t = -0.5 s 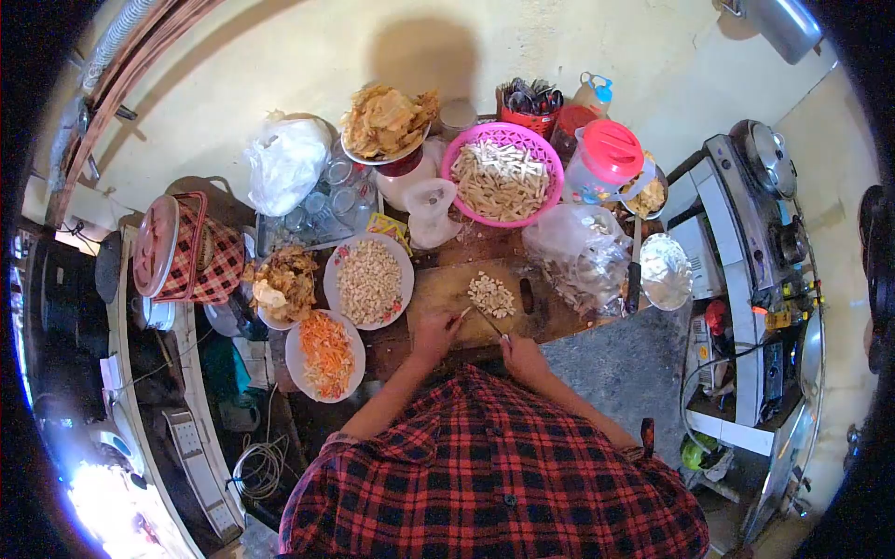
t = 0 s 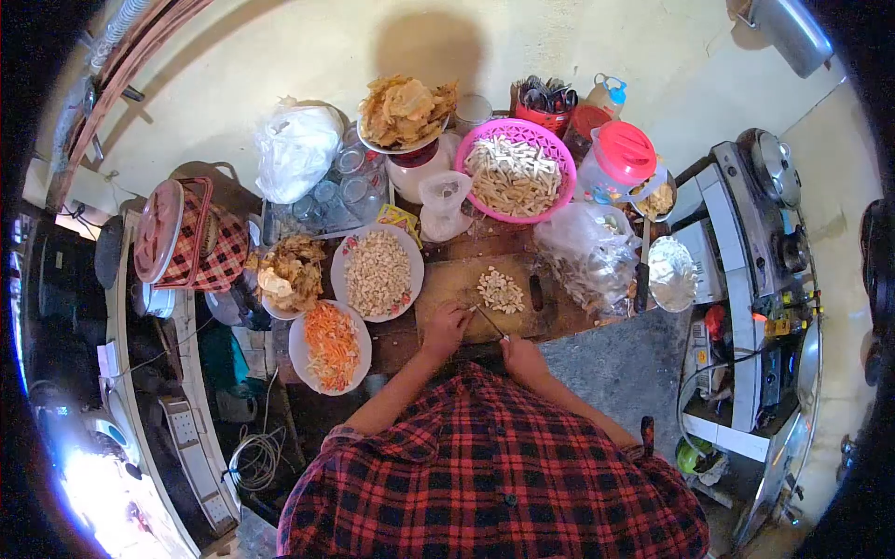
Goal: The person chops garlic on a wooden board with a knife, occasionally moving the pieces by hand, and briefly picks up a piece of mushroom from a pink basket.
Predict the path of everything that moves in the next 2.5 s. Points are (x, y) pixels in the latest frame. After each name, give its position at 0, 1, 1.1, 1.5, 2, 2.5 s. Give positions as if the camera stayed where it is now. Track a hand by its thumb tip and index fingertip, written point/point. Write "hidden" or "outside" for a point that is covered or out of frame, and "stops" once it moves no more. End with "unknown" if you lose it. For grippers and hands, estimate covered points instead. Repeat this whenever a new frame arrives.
right hand: (502, 340)/(511, 342) (493, 341)/(504, 344) (491, 339)/(502, 341) (488, 340)/(499, 341) stops

